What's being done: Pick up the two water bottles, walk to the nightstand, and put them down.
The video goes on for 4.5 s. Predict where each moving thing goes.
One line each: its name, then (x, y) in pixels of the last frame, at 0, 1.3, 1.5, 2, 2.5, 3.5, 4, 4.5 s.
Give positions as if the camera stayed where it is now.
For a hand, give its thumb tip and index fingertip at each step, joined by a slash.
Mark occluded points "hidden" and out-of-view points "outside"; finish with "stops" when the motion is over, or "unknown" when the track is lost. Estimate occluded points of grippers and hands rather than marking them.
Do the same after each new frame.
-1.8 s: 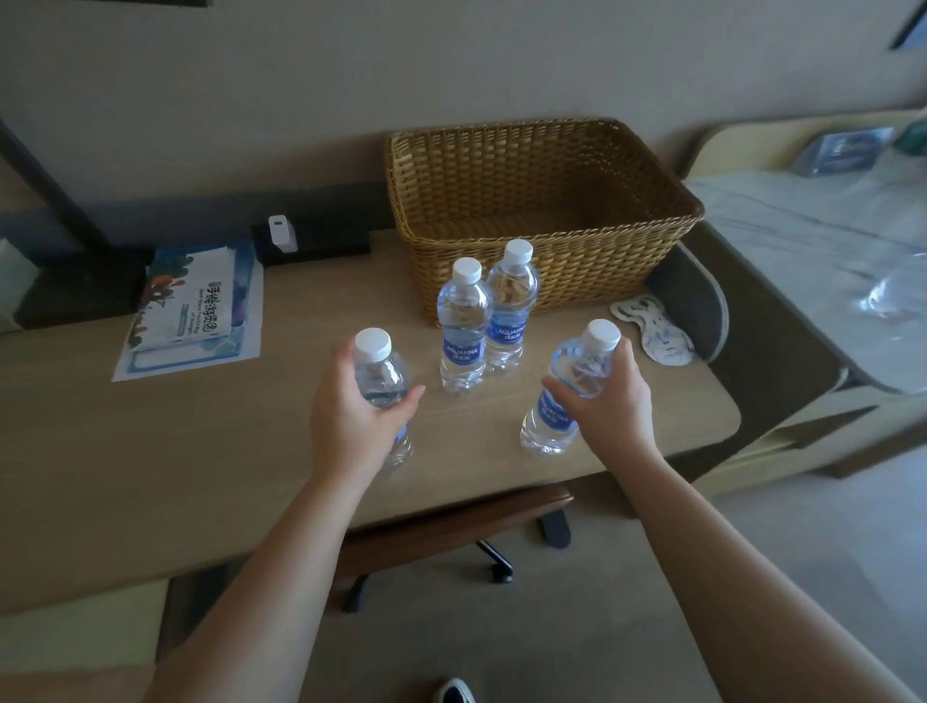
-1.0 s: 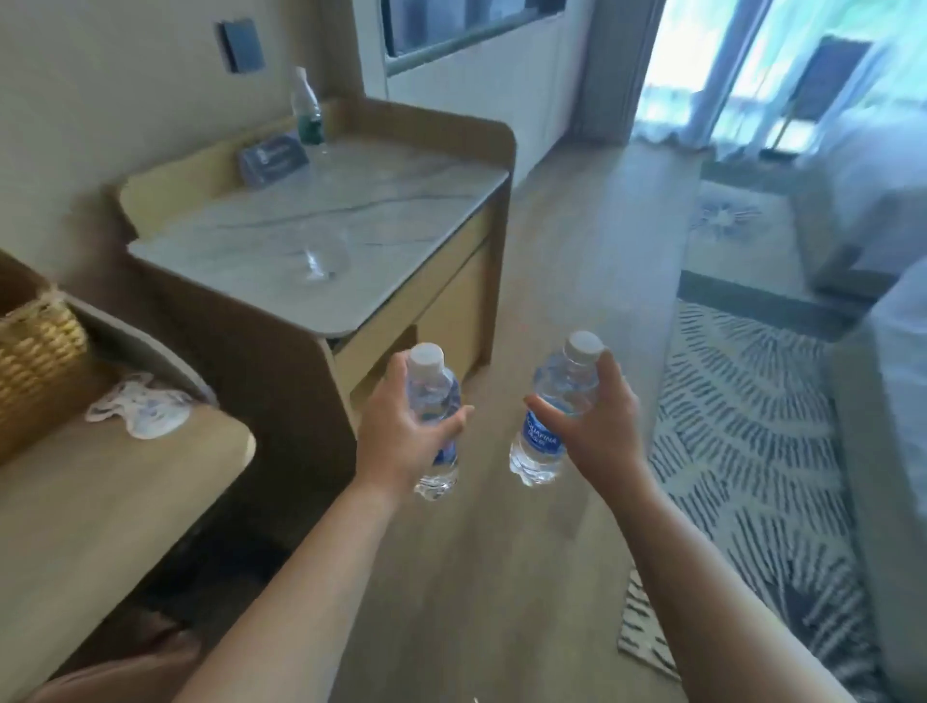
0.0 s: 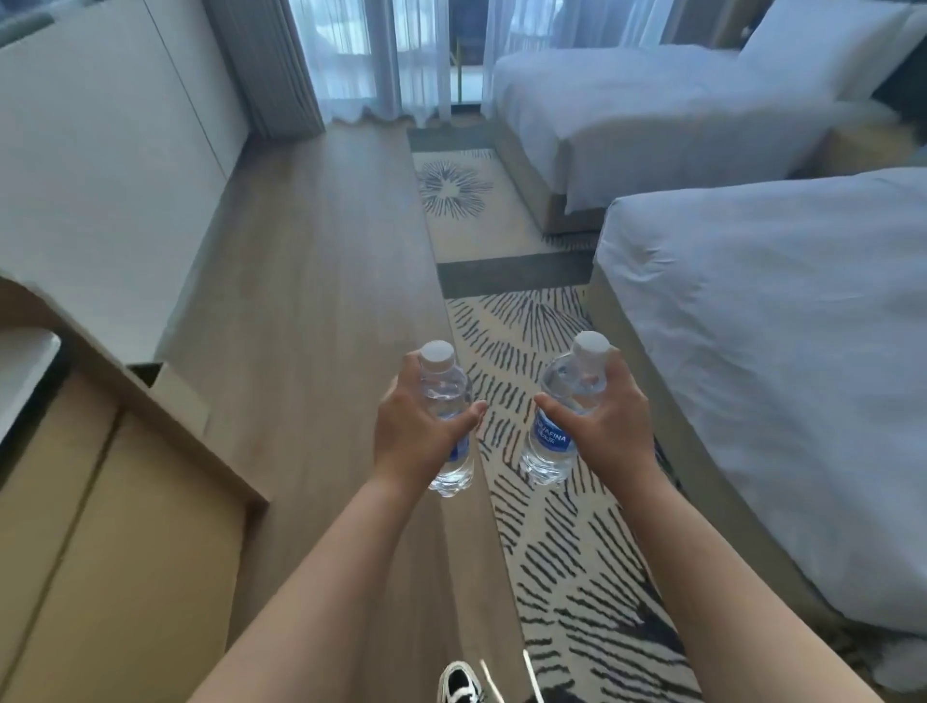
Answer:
clear water bottle with blue label: (446, 416) (500, 105) (512, 81) (573, 73) (650, 55) (789, 51) (864, 46) (901, 56)
clear water bottle with blue label: (565, 407) (546, 122) (554, 94) (606, 81) (678, 61) (811, 54) (890, 51) outside
left hand: (486, 406)/(443, 367) (515, 104)/(502, 88) (526, 81)/(516, 66) (585, 73)/(580, 62) (662, 55)/(660, 44) (800, 52)/(799, 42) (876, 47)/(875, 37) (914, 55)/(910, 51)
right hand: (533, 399)/(577, 363) (533, 113)/(554, 102) (544, 84)/(565, 77) (601, 79)/(621, 70) (674, 59)/(697, 57) (808, 57)/(831, 57) (884, 51)/(908, 50) (923, 54)/outside

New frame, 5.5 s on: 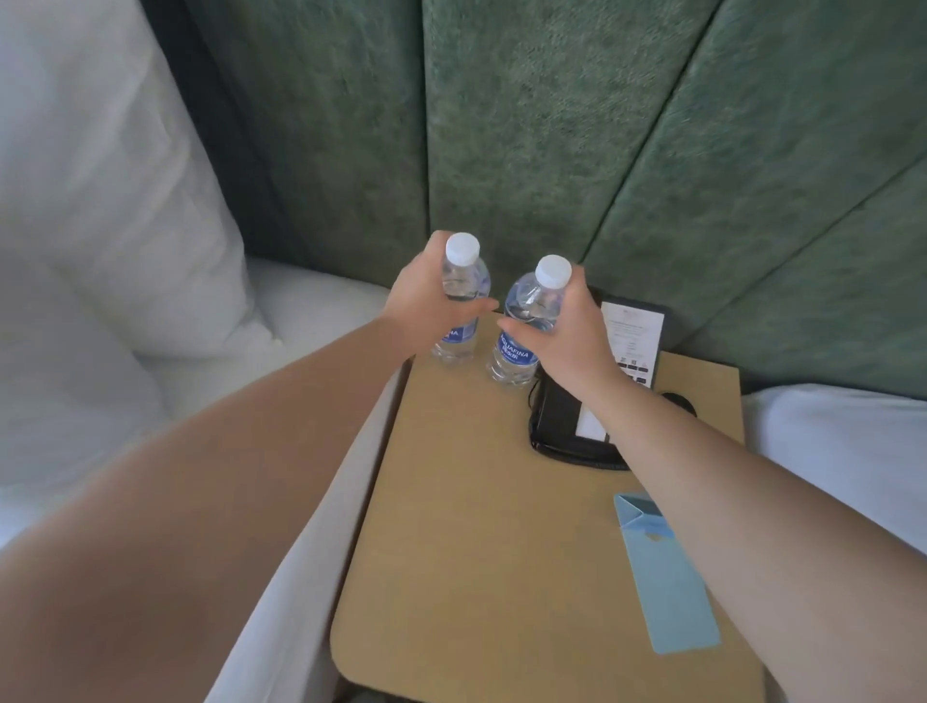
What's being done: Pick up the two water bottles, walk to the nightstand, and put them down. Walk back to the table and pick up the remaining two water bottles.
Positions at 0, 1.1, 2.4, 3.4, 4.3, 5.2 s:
clear water bottle with blue label: (461, 297) (466, 291) (471, 279) (471, 279) hidden hidden
clear water bottle with blue label: (529, 319) (526, 295) (523, 287) (523, 287) hidden hidden
left hand: (494, 304)/(465, 256) (487, 283)/(455, 254) (496, 338)/(447, 266) unknown
right hand: (498, 320)/(539, 275) (521, 297)/(543, 266) (588, 349)/(613, 306) unknown

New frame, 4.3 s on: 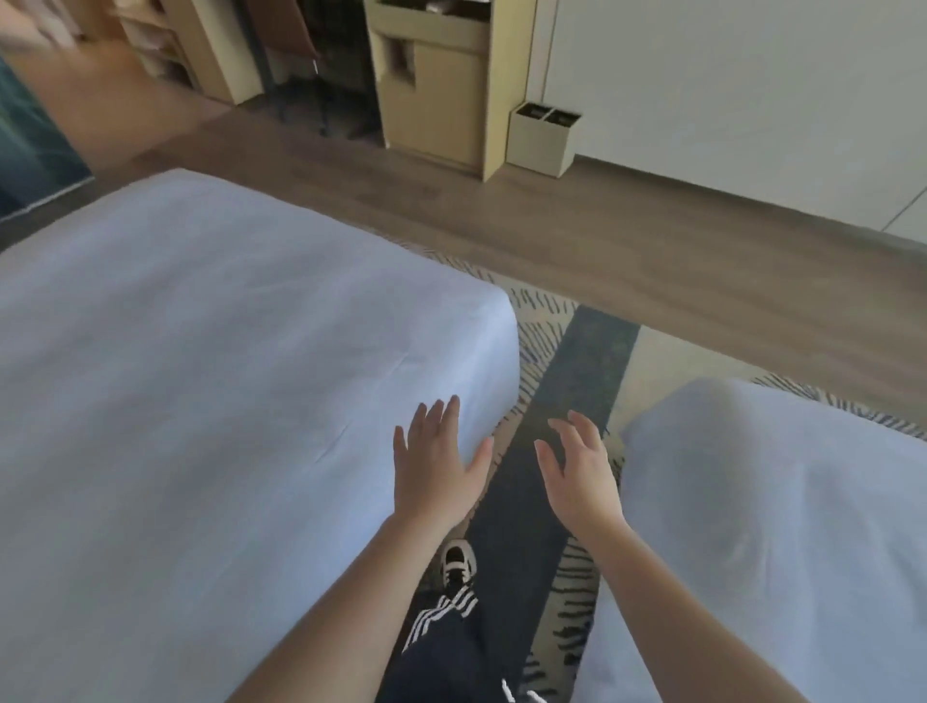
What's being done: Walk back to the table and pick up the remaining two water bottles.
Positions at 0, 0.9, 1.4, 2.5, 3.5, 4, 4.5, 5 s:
left hand: (488, 432)/(453, 390) (558, 208)/(537, 194) (552, 134)/(530, 130) (396, 53)/(378, 53) (307, 3)/(295, 3) outside outside outside
right hand: (540, 439)/(550, 416) (599, 216)/(605, 211) (588, 133)/(586, 130) (419, 54)/(419, 54) (331, 3)/(332, 3) outside outside outside

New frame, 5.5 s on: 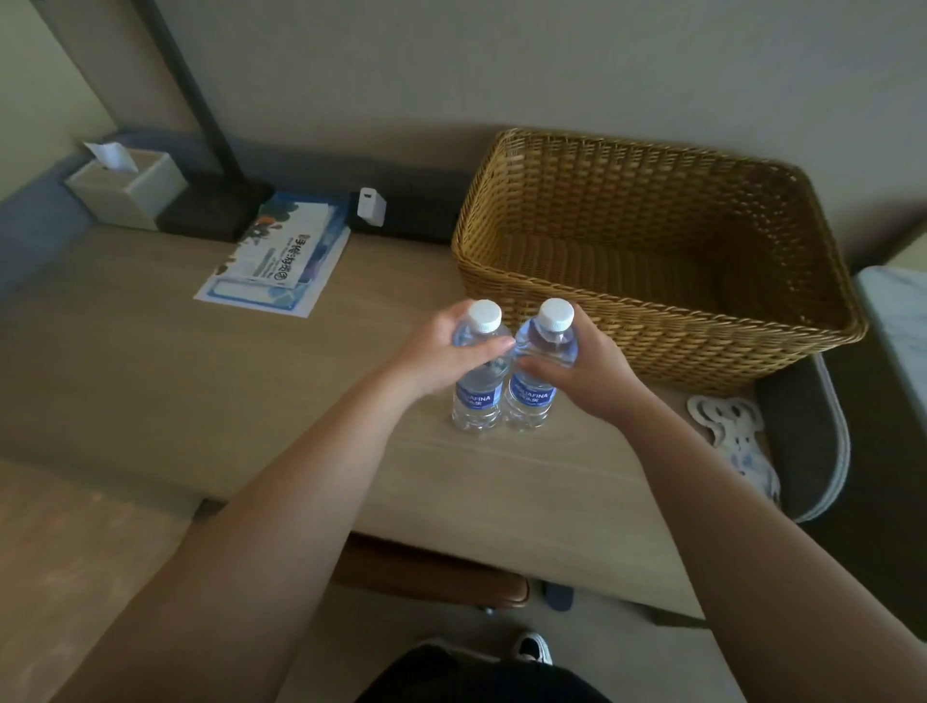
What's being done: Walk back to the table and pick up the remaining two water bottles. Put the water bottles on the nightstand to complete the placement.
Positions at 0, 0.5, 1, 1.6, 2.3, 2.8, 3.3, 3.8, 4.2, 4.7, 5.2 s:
clear water bottle with blue label: (479, 367) (480, 370) (496, 379) (698, 474) outside hidden hidden hidden hidden hidden hidden
clear water bottle with blue label: (539, 365) (546, 384) (563, 400) (830, 548) hidden hidden hidden hidden hidden hidden hidden
left hand: (509, 341)/(500, 326) (528, 367)/(487, 315) (534, 389)/(505, 341) (801, 520)/(758, 449) unknown
right hand: (513, 362)/(537, 324) (523, 385)/(564, 305) (529, 404)/(574, 356) (809, 533)/outside unknown

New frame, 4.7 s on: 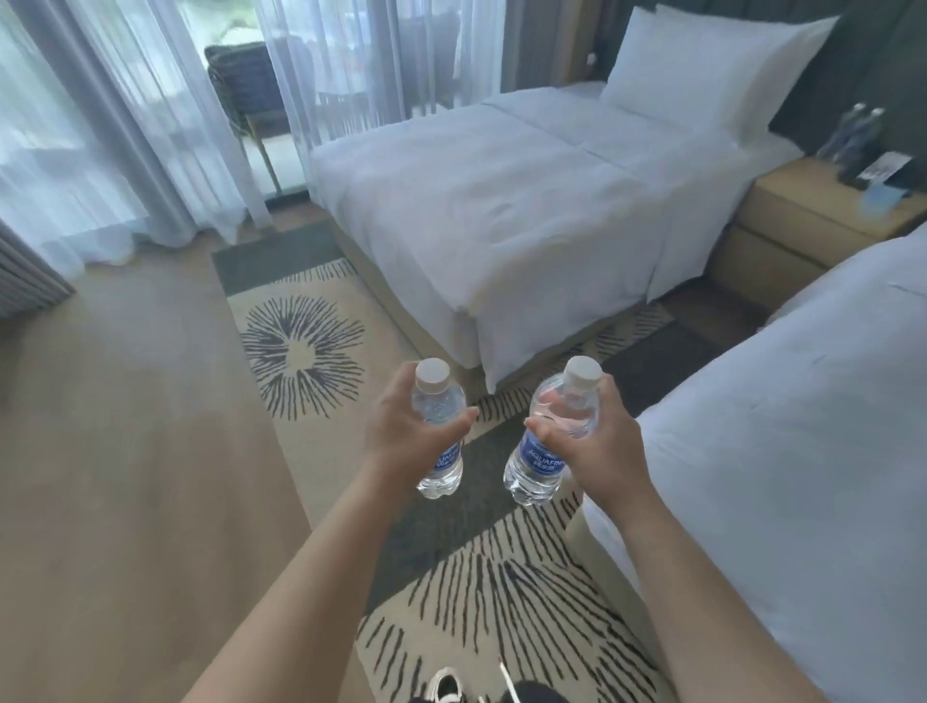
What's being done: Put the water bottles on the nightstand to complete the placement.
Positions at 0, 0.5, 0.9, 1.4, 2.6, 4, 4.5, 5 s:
clear water bottle with blue label: (437, 428) (555, 240) (645, 173) (734, 128) (904, 97) outside stops
clear water bottle with blue label: (552, 431) (614, 254) (696, 187) (764, 156) outside outside stops
left hand: (475, 413)/(446, 382) (582, 234)/(565, 215) (668, 168)/(655, 156) (756, 125)/(748, 115) (924, 96)/(918, 87) outside outside outside
right hand: (527, 423)/(563, 383) (598, 242)/(631, 223) (681, 179)/(716, 166) (755, 147)/(787, 140) outside outside outside outside

